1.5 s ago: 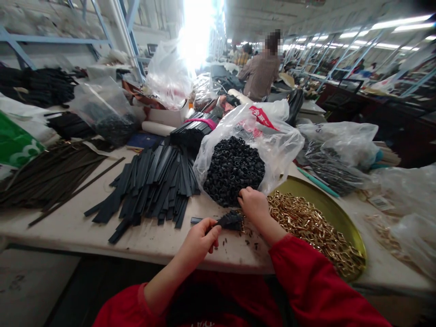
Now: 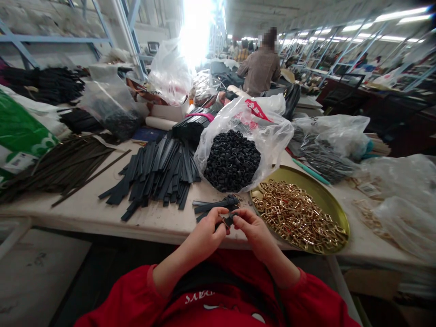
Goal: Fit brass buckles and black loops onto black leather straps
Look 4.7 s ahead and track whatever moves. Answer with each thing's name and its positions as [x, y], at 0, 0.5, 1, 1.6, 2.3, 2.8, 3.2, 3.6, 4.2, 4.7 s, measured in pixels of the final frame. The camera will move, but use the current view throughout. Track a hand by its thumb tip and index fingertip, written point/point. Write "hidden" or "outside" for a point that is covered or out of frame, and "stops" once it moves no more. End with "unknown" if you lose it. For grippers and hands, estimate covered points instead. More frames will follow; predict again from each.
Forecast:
black leather strap: [228, 219] [222, 220] [228, 234] [240, 247] [215, 207] [219, 212] stops
black leather strap: hidden hidden hidden hidden hidden hidden [212, 223] [208, 226] [221, 209] [229, 213]
brass buckle: [225, 224] [231, 226] [237, 228] [251, 244] hidden hidden hidden hidden hidden hidden
left hand: [226, 224]/[230, 215] [227, 226]/[221, 225] [231, 237]/[230, 235] [240, 251]/[237, 242] [198, 183]/[195, 182] [179, 188]/[178, 187] [197, 245]/[199, 230] [216, 208]/[216, 209] [220, 213]/[221, 218] [231, 217]/[231, 223]
right hand: [232, 219]/[231, 216] [232, 226]/[226, 225] [235, 229]/[240, 235] [240, 241]/[235, 244] [232, 214]/[236, 209] [235, 214]/[235, 209] [216, 204]/[219, 208] [233, 183]/[235, 185] [235, 203]/[233, 200] [239, 217]/[237, 209]

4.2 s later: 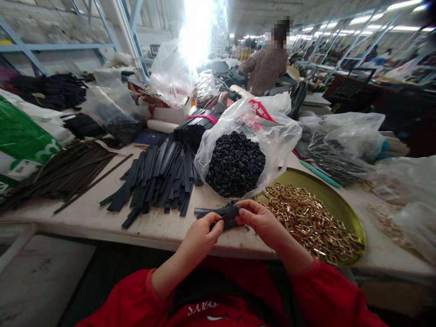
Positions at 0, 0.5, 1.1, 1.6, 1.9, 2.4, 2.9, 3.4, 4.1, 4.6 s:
black leather strap: [223, 218] [233, 223] [237, 208] [232, 217] [230, 224] [230, 239] [232, 233] [232, 226] [237, 233] [236, 233]
brass buckle: hidden hidden [255, 207] [239, 220] [238, 231] [234, 239] [231, 238] [227, 229] [228, 237] [227, 237]
left hand: [223, 222]/[224, 228] [235, 229]/[235, 234] [242, 214]/[239, 218] [235, 224]/[234, 227] [236, 231]/[237, 233] [234, 243]/[235, 252] [233, 238]/[230, 247] [233, 233]/[230, 240] [232, 241]/[229, 248] [231, 242]/[230, 248]
right hand: [239, 212]/[237, 208] [243, 228]/[241, 218] [253, 206]/[254, 208] [237, 222]/[239, 234] [237, 237]/[237, 232] [238, 236]/[238, 235] [237, 230]/[235, 240] [235, 220]/[235, 230] [233, 236]/[237, 236] [235, 236]/[237, 237]

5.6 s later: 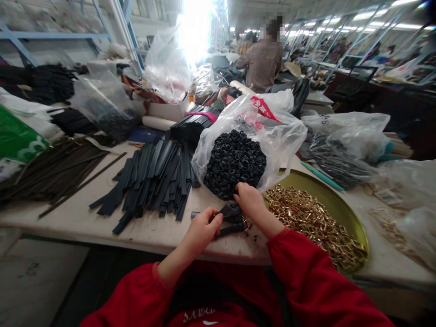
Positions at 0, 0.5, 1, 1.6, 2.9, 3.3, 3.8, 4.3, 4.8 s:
black leather strap: [224, 213] [217, 240] [210, 232] [219, 239] [233, 300] [230, 274] [225, 253] [208, 244] [204, 255]
brass buckle: hidden hidden hidden [222, 231] [252, 270] [245, 267] [245, 253] hidden hidden
small black loop: hidden hidden [227, 208] [228, 226] hidden hidden hidden hidden hidden
left hand: [222, 216]/[222, 220] [219, 226]/[218, 230] [218, 214]/[220, 219] [222, 232]/[226, 221] [237, 277]/[239, 265] [229, 270]/[236, 248] [231, 249]/[230, 258] [187, 190]/[187, 193] [206, 211]/[214, 201]
right hand: [236, 194]/[237, 191] [237, 192]/[235, 191] [228, 205]/[231, 210] [228, 229]/[227, 225] [238, 266]/[233, 269] [233, 265]/[223, 253] [235, 246]/[227, 238] [232, 216]/[233, 210] [215, 206]/[216, 205]

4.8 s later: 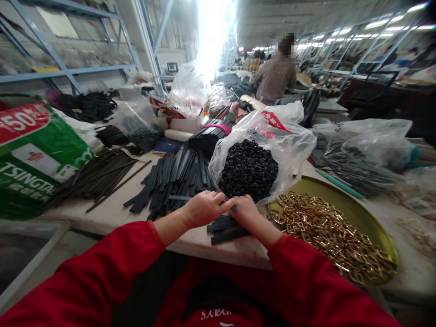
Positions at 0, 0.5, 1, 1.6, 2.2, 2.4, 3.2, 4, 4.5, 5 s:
black leather strap: [198, 199] [235, 226] [245, 240] [249, 223] [247, 218] [248, 225] [251, 238] [254, 240] [252, 238] [230, 212]
brass buckle: hidden hidden hidden hidden [258, 221] [256, 232] [247, 243] [246, 245] [241, 239] hidden
left hand: [224, 208]/[232, 201] [235, 231]/[233, 241] [242, 248]/[245, 235] [247, 227]/[246, 236] [253, 226]/[251, 228] [251, 233]/[250, 237] [250, 247]/[247, 253] [250, 249]/[244, 257] [249, 246]/[240, 244] [231, 214]/[231, 219]
right hand: [231, 207]/[232, 207] [244, 229]/[238, 226] [246, 243]/[243, 245] [275, 207]/[275, 211] [259, 224]/[259, 226] [253, 236]/[252, 228] [254, 239]/[252, 246] [254, 242]/[252, 247] [251, 239]/[247, 247] [248, 199]/[247, 200]

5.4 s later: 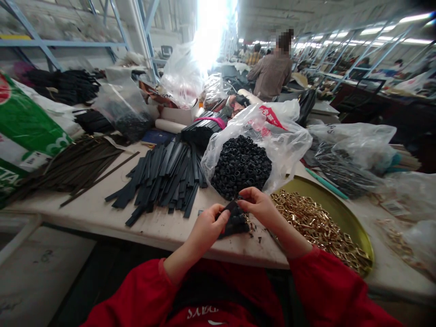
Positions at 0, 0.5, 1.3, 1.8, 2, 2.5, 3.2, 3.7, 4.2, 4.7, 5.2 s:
black leather strap: [228, 209] [233, 220] [232, 235] [229, 239] [230, 240] [238, 261] [214, 235] [211, 221] hidden hidden hidden
black leather strap: hidden hidden hidden hidden hidden hidden hidden hidden [211, 217] [210, 239] [228, 217]
brass buckle: hidden hidden [232, 237] [245, 232] [246, 233] hidden hidden hidden hidden hidden hidden
small black loop: [238, 199] [240, 219] hidden hidden hidden hidden hidden hidden hidden hidden hidden
small black loop: hidden hidden hidden hidden hidden hidden hidden hidden hidden [233, 197] [235, 214]
left hand: [228, 211]/[228, 218] [232, 227]/[231, 232] [232, 237]/[227, 228] [235, 242]/[234, 238] [234, 247]/[235, 241] [239, 271]/[241, 258] [204, 200]/[203, 200] [191, 179]/[187, 180] [215, 213]/[210, 212] [224, 219]/[223, 206] [229, 220]/[226, 226]
right hand: [238, 202]/[240, 197] [242, 220]/[245, 221] [242, 235]/[236, 234] [238, 236]/[246, 241] [239, 236]/[241, 230] [240, 262]/[237, 263] [227, 235]/[225, 221] [221, 227]/[220, 211] [234, 198]/[234, 196] [234, 198]/[236, 197] [240, 212]/[237, 210]

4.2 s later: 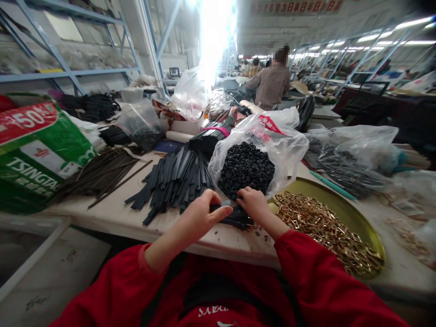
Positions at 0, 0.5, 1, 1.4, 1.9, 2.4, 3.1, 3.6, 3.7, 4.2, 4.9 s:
black leather strap: [219, 210] [219, 233] [234, 213] [242, 230] [248, 227] [247, 220] [241, 218] [242, 235] [242, 240] [246, 236] [249, 234]
brass buckle: hidden hidden hidden hidden hidden hidden [250, 221] [254, 227] [249, 233] [245, 239] [243, 235]
small black loop: hidden [239, 196] [241, 209] hidden hidden hidden hidden hidden hidden hidden hidden
left hand: [222, 206]/[218, 206] [231, 215]/[230, 204] [236, 215]/[233, 221] [243, 233]/[238, 241] [245, 233]/[245, 226] [246, 225]/[246, 233] [246, 224]/[244, 230] [242, 239]/[243, 248] [245, 243]/[246, 252] [247, 241]/[244, 249] [248, 239]/[244, 245]
right hand: [240, 198]/[240, 196] [239, 197]/[242, 197] [245, 208]/[243, 207] [245, 231]/[246, 226] [255, 229]/[257, 212] [297, 209]/[295, 211] [250, 226]/[249, 237] [256, 230]/[255, 226] [253, 233]/[253, 230] [251, 231]/[249, 239] [254, 234]/[251, 240]

